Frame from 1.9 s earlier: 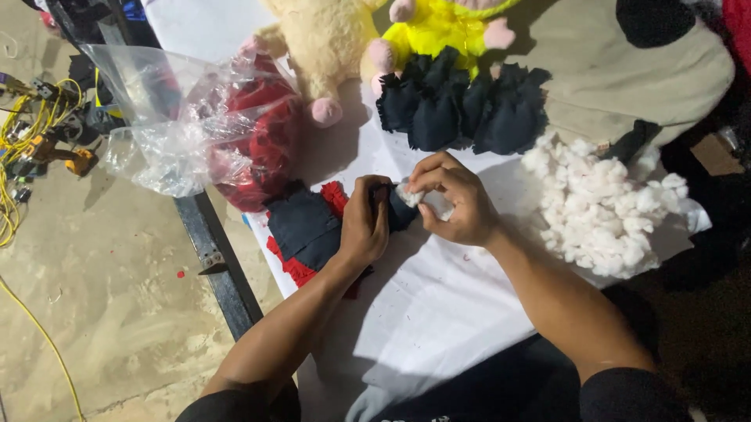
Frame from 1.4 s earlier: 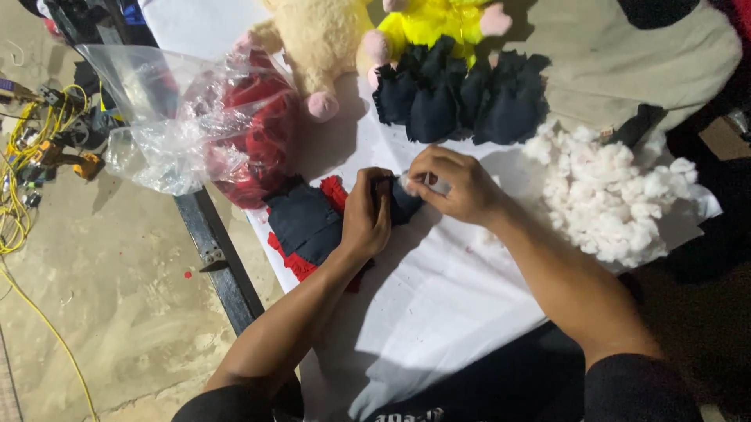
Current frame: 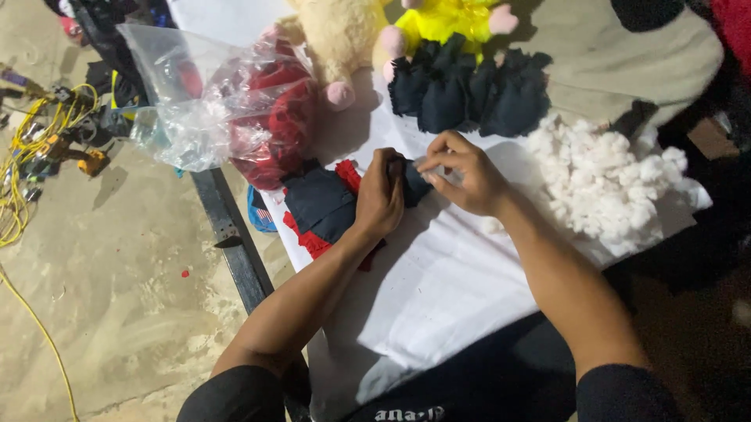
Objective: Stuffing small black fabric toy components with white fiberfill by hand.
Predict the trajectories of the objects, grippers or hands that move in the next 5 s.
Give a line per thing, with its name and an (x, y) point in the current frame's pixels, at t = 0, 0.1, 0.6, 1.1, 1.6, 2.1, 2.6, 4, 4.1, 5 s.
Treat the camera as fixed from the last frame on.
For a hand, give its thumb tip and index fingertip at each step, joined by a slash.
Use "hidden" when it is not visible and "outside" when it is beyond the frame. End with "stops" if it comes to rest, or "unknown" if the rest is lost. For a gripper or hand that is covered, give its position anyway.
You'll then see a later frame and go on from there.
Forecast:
black fabric pouch: (411, 183) (412, 182) (412, 180) (414, 177) (413, 177) (415, 179) (412, 182) (406, 173) (407, 178) (409, 167)
small wad of white fiberfill: (422, 168) (424, 169) (431, 174) (436, 169) (441, 170) (431, 181) (431, 178) hidden hidden hidden
right hand: (427, 175)/(424, 173) (424, 190)/(423, 175) (418, 182)/(418, 172) (429, 174)/(416, 162) (429, 174)/(415, 164) (416, 191)/(412, 179) (420, 181)/(412, 178) (408, 188)/(404, 170) (402, 201)/(409, 182) (412, 183)/(411, 167)

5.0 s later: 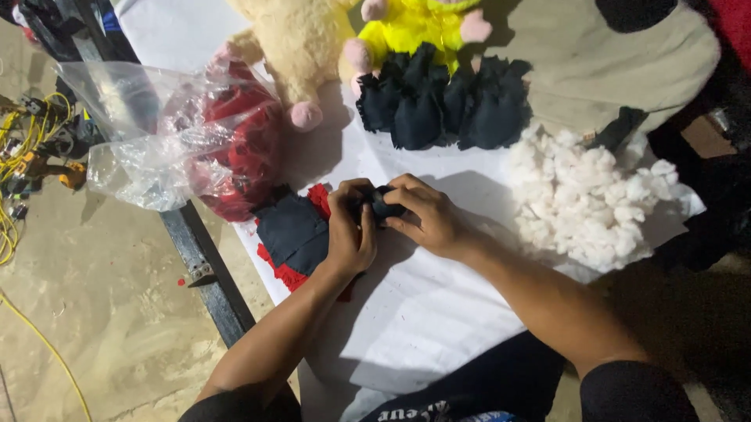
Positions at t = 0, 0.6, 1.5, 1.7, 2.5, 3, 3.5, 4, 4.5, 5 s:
black fabric pouch: (380, 204) (386, 188) (385, 191) (386, 192) (383, 188) (387, 191) (392, 192) (389, 191) (389, 197) (390, 200)
left hand: (360, 204)/(359, 200) (377, 206)/(363, 171) (376, 201)/(376, 169) (379, 201)/(379, 170) (371, 199)/(369, 169) (376, 203)/(376, 174) (383, 203)/(384, 176) (390, 210)/(379, 171) (391, 211)/(388, 178) (389, 211)/(395, 177)
right hand: (385, 219)/(383, 203) (392, 202)/(407, 169) (391, 201)/(392, 182) (392, 201)/(393, 188) (393, 200)/(388, 177) (398, 203)/(411, 202) (398, 204)/(397, 185) (399, 206)/(393, 180) (397, 204)/(404, 203) (396, 213)/(401, 203)

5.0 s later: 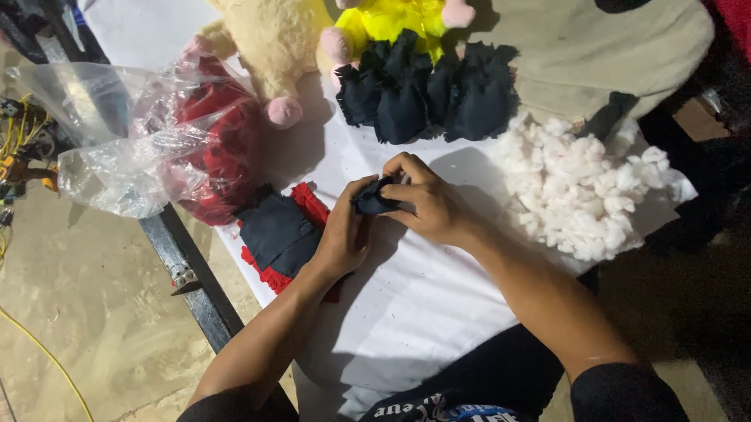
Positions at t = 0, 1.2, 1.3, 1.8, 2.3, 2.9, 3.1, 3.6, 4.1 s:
black fabric pouch: (373, 198) (360, 213) (359, 212) (362, 208) (365, 210) (363, 207) (367, 209) (364, 212) (370, 215)
small wad of white fiberfill: hidden (409, 182) (414, 178) (387, 196) (376, 199) (367, 192) hidden hidden hidden
left hand: (374, 210)/(377, 175) (383, 216)/(370, 195) (384, 217)/(372, 194) (375, 218)/(364, 183) (379, 218)/(360, 187) (378, 214)/(355, 189) (383, 216)/(362, 188) (345, 213)/(363, 192) (359, 212)/(369, 195)
right hand: (381, 211)/(385, 202) (406, 186)/(395, 175) (404, 176)/(401, 170) (399, 194)/(400, 186) (390, 193)/(394, 194) (408, 183)/(377, 192) (396, 203)/(373, 206) (384, 226)/(357, 202) (372, 224)/(376, 223)

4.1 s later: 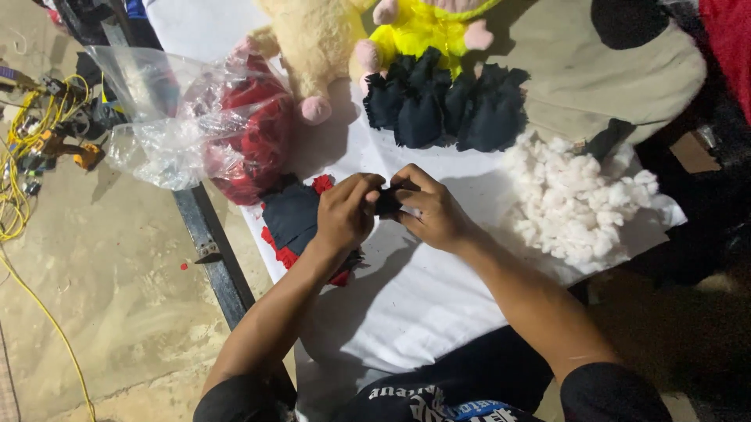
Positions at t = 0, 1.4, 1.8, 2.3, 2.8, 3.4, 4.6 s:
black fabric pouch: (386, 202) (390, 190) (387, 196) (391, 195) (403, 162) (389, 144) (394, 123)
left hand: (378, 195)/(387, 184) (370, 170)/(385, 180) (384, 180)/(386, 188) (380, 175)/(382, 187) (354, 177)/(371, 135) (388, 154)/(370, 128) (380, 143)/(370, 124)
right hand: (386, 212)/(390, 211) (386, 204)/(385, 182) (387, 210)/(393, 208) (391, 208)/(388, 204) (418, 173)/(426, 131) (425, 165)/(418, 155) (413, 202)/(415, 204)

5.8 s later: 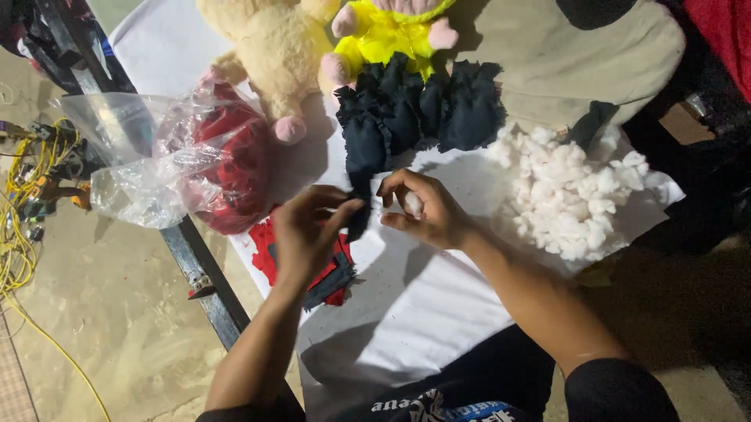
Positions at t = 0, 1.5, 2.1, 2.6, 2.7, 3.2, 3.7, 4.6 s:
black fabric pouch: (358, 205) (392, 174) (375, 169) (381, 177) (379, 174) (380, 173) (373, 167) (387, 162)
small wad of white fiberfill: (413, 204) (429, 174) (421, 159) (393, 168) (394, 168) hidden hidden hidden
left hand: (359, 202)/(346, 196) (386, 178)/(383, 163) (377, 172)/(374, 157) (387, 174)/(387, 160) (384, 172)/(385, 159) (386, 172)/(386, 161) (353, 162)/(354, 137) (353, 160)/(359, 149)
right hand: (380, 217)/(381, 199) (411, 172)/(405, 161) (417, 161)/(426, 151) (394, 172)/(400, 175) (395, 179)/(397, 179) (399, 178)/(396, 170) (391, 181)/(403, 198) (392, 186)/(402, 202)

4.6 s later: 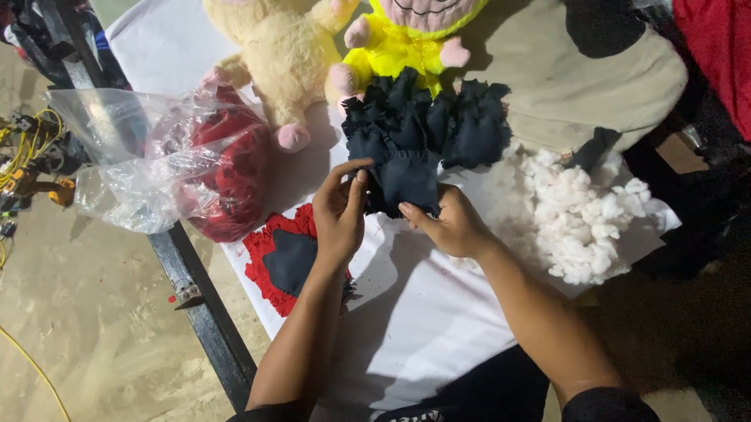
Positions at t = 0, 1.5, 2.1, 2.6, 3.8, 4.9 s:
black fabric pouch: (404, 183) (409, 181) (412, 181) (413, 187) (412, 183) (380, 162)
left hand: (362, 176)/(369, 165) (404, 199)/(394, 157) (405, 199)/(397, 159) (379, 187)/(390, 172) (387, 186)/(391, 155) (372, 177)/(360, 140)
right hand: (402, 205)/(410, 222) (406, 202)/(412, 217) (410, 206)/(424, 231) (411, 207)/(426, 231) (409, 208)/(418, 233) (411, 228)/(436, 185)

